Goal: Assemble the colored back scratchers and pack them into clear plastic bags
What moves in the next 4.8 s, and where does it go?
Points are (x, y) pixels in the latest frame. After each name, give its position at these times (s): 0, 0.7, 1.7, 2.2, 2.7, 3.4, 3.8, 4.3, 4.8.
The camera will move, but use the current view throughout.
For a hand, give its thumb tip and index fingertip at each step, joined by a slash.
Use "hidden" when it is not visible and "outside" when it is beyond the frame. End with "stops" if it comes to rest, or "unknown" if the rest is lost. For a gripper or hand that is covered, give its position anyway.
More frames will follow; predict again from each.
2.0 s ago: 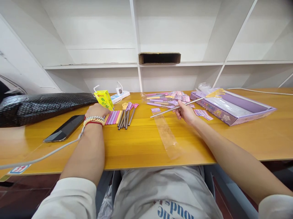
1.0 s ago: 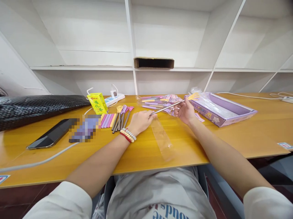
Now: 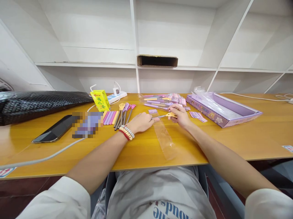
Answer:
yellow telescopic back scratcher: (163, 116) (151, 106) (133, 104) (134, 107) (132, 108) (130, 115) stops
left hand: (158, 120)/(149, 124) (151, 111)/(148, 114) (133, 106)/(131, 110) (134, 112)/(131, 113) (135, 113)/(130, 111) (154, 116)/(151, 114) (161, 129)/(159, 120) stops
right hand: (170, 110)/(171, 111) (168, 110)/(167, 108) (164, 119)/(164, 119) (164, 119)/(165, 120) (164, 120)/(165, 121) (165, 119)/(166, 120) (174, 112)/(175, 108) (174, 116)/(175, 111) (170, 116)/(172, 111)

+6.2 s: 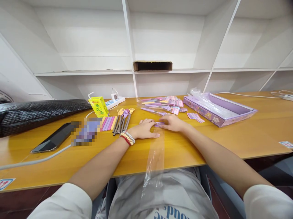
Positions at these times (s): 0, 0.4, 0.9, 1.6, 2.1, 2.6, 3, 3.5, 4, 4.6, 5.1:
clear plastic bag: (155, 157) (150, 157) (154, 159) (157, 162) (160, 159) (146, 159) (146, 159) (146, 158) (145, 159) (147, 160) (150, 163)
small purple label card: (159, 124) (161, 127) (159, 127) (160, 126) (159, 125) (194, 98) (193, 114) (193, 116) stops
left hand: (160, 136)/(158, 124) (159, 140)/(160, 123) (157, 125)/(156, 125) (157, 124)/(161, 116) (157, 124)/(160, 114) (156, 126)/(159, 114) (155, 126)/(159, 114) (156, 127)/(160, 115) (156, 127)/(160, 115) (159, 126)/(160, 113) (160, 126)/(161, 115)
right hand: (161, 126)/(159, 122) (165, 124)/(159, 122) (162, 120)/(160, 117) (162, 115)/(163, 116) (161, 123)/(161, 123) (193, 98)/(192, 100) (194, 111)/(195, 111) (195, 115)/(198, 112) (188, 110)/(189, 107) (160, 125)/(161, 127) (161, 124)/(162, 126)

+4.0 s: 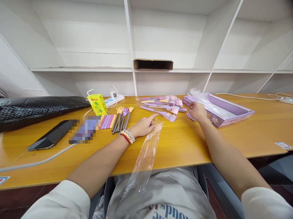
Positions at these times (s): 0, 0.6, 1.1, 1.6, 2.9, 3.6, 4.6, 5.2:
clear plastic bag: (145, 158) (146, 159) (150, 161) (159, 159) (201, 80) (208, 102) (207, 102) (210, 98)
left hand: (156, 126)/(159, 114) (158, 125)/(160, 113) (159, 125)/(161, 114) (158, 121)/(157, 113) (156, 120)/(154, 110) (157, 128)/(156, 124) stops
right hand: (187, 110)/(189, 107) (160, 124)/(161, 126) (160, 123)/(162, 125) (160, 123)/(163, 124) (199, 100)/(199, 98) (205, 108)/(209, 109) (213, 105)/(214, 104) (224, 100)/(224, 96)

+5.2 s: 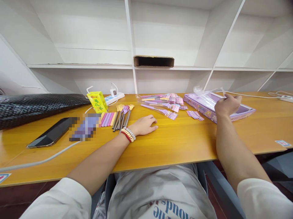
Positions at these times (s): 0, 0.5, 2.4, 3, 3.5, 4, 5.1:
clear plastic bag: (212, 96) (207, 99) (215, 104) stops
purple back scratcher: (156, 109) (156, 109) (156, 109) (156, 110) (160, 121) (160, 129) (163, 143)
clear plastic bag with purple header: (161, 111) (161, 111) (161, 111) (160, 112) (164, 125) (162, 134) (165, 151)
left hand: (158, 127)/(157, 124) (158, 127)/(157, 124) (158, 127)/(157, 124) (158, 127)/(157, 124) (157, 125)/(156, 124) (154, 122)/(158, 121) (163, 129)/(162, 128)
right hand: (225, 98)/(225, 94) (211, 106)/(214, 105) (167, 117)/(169, 120) (166, 119)/(164, 111) (164, 120)/(168, 123) unknown

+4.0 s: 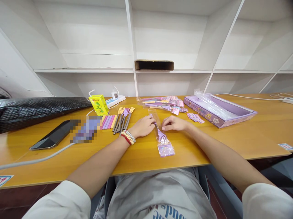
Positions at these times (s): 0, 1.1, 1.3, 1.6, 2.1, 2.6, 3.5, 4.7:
purple back scratcher: (160, 132) (163, 146) (150, 143) (148, 145) (154, 109) (148, 111) (146, 110) (148, 112)
clear plastic bag with purple header: (162, 136) (165, 153) (148, 152) (144, 152) (147, 106) (143, 107) (141, 106) (139, 108)
left hand: (154, 124)/(158, 124) (163, 131)/(162, 131) (162, 131)/(159, 130) (162, 128)/(160, 131) (159, 122)/(161, 114) (155, 113)/(153, 114) (154, 113)/(152, 112) (158, 119)/(159, 117)

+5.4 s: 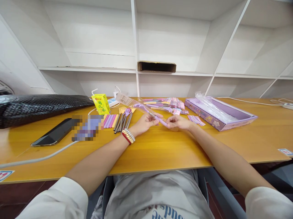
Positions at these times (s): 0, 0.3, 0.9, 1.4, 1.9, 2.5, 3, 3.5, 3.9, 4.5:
purple back scratcher: (151, 113) (155, 121) (164, 114) (179, 107) (173, 106) (175, 104) (171, 107) (189, 103) (176, 99) (171, 112)
clear plastic bag with purple header: (142, 108) (146, 126) (150, 121) (165, 111) (159, 107) (157, 103) (152, 106) (153, 118) (155, 142) (149, 141)
left hand: (160, 122)/(163, 118) (161, 123)/(164, 118) (158, 119)/(160, 110) (145, 105)/(158, 114) (146, 109)/(145, 109) (141, 104)/(145, 104) (148, 107)/(148, 104) (139, 104)/(140, 105) (157, 125)/(156, 121) (155, 125)/(150, 114)
right hand: (167, 126)/(168, 127) (171, 115)/(172, 116) (180, 106)/(179, 107) (194, 101)/(193, 102) (187, 102)/(190, 105) (191, 101)/(193, 105) (186, 102)/(189, 106) (201, 102)/(202, 106) (185, 106)/(185, 106) (171, 112)/(172, 117)

